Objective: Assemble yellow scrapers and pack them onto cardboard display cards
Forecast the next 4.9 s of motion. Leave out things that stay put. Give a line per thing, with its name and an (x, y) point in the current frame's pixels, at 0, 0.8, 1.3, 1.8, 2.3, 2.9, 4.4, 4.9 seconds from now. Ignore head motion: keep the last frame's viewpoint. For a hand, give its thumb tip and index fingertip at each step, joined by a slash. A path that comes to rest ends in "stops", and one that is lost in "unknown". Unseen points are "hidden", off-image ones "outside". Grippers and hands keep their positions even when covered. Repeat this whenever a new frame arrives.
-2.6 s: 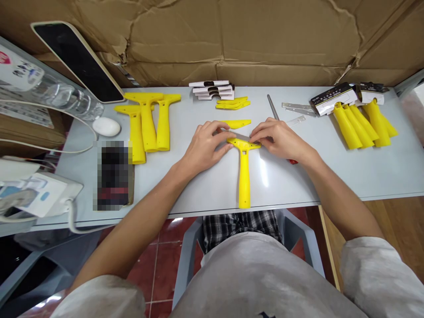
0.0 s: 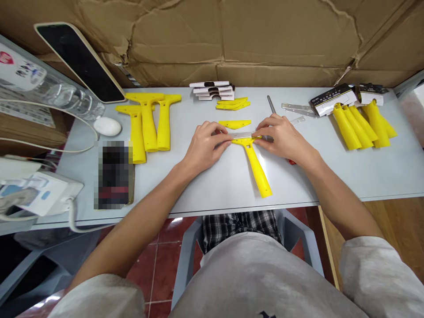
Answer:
red-handled screwdriver: (274, 111) (274, 111) (283, 130) (281, 111) stops
left hand: (229, 141)/(233, 141) (228, 139)/(231, 138) (228, 139)/(233, 132) (228, 138)/(233, 137) stops
right hand: (256, 140)/(252, 137) (259, 137)/(255, 127) (274, 131)/(276, 120) (257, 140)/(249, 131) (257, 135)/(251, 135) (256, 138)/(252, 137) (258, 136)/(253, 134) (257, 136)/(249, 133)

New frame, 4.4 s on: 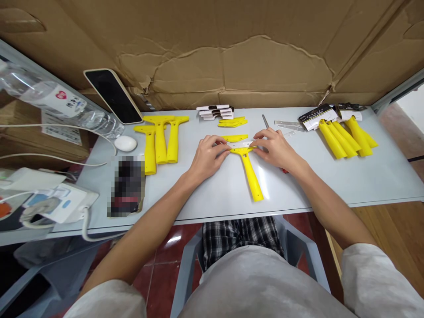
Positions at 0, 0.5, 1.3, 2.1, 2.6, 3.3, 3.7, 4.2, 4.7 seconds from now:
yellow scraper handle: (250, 171) (250, 171) (252, 171) (252, 171) (253, 171) (250, 172) (232, 179) (233, 179) (246, 174)
right hand: (254, 149)/(250, 147) (254, 148)/(246, 146) (257, 145)/(248, 147) (253, 148)/(248, 147) (254, 146)/(250, 146) (264, 144)/(251, 145) (253, 156)/(251, 152) (248, 165)/(246, 152) (252, 152)/(249, 145)

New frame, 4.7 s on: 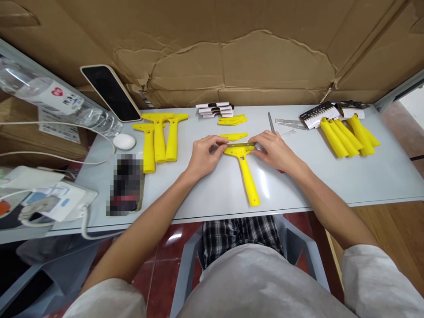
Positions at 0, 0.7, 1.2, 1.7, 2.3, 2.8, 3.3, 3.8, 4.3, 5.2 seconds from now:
left hand: (225, 145)/(228, 144) (231, 155)/(231, 146) (232, 153)/(233, 147) (233, 154)/(232, 147) (230, 152)/(234, 145) (230, 151)/(233, 149) (232, 153)/(233, 151) (229, 151)/(231, 150) stops

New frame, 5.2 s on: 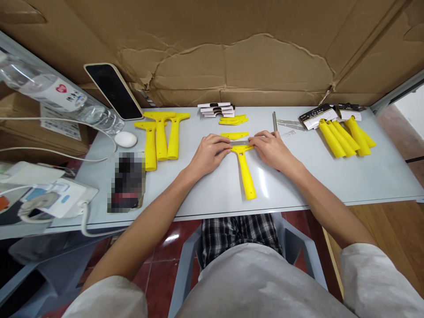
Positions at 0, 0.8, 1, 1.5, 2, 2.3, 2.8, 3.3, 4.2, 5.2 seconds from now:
yellow clamp plate: (235, 136) (235, 136) (235, 136) (235, 136) (235, 136) (235, 136) (235, 136) (235, 136) (241, 127) (253, 127)
red-handled screwdriver: (276, 128) (276, 128) (276, 128) (276, 128) (277, 142) (281, 141) (315, 146) stops
right hand: (256, 145)/(251, 146) (250, 152)/(248, 149) (251, 150)/(249, 150) (253, 147)/(249, 147) (268, 145)/(278, 138) (285, 148)/(284, 140) (320, 154)/(318, 149) (262, 138)/(256, 137) (255, 122)/(255, 124) (262, 115)/(270, 114)

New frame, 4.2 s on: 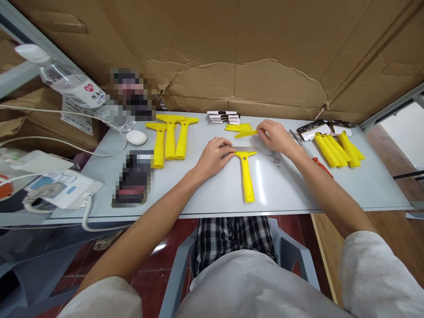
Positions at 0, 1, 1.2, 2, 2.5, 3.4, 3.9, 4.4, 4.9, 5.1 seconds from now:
yellow clamp plate: (246, 134) (257, 134) (256, 142) (246, 152) (241, 153) stops
right hand: (258, 130)/(257, 132) (266, 124)/(272, 125) (259, 130)/(268, 125) (239, 144)/(241, 140) (252, 159)/(247, 156) (251, 153)/(248, 152) (251, 152)/(246, 152) (251, 154)/(246, 154) stops

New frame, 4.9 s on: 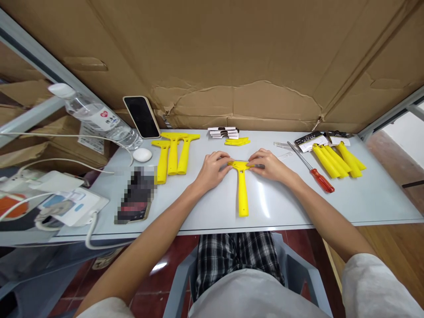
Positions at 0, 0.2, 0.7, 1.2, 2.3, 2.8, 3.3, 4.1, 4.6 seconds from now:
small metal screw: hidden hidden hidden hidden hidden hidden hidden (260, 154) (239, 159)
left hand: (230, 166)/(234, 162) (231, 166)/(234, 164) (230, 165)/(233, 164) (226, 164)/(229, 159) (226, 194)/(222, 177) (227, 193)/(223, 176) (227, 194)/(225, 177) stops
right hand: (249, 169)/(245, 166) (249, 168)/(245, 166) (251, 167)/(246, 161) (256, 165)/(251, 152) (252, 198)/(256, 177) (253, 197)/(256, 178) (272, 169)/(266, 164) (261, 156)/(259, 156) (241, 160)/(238, 162)

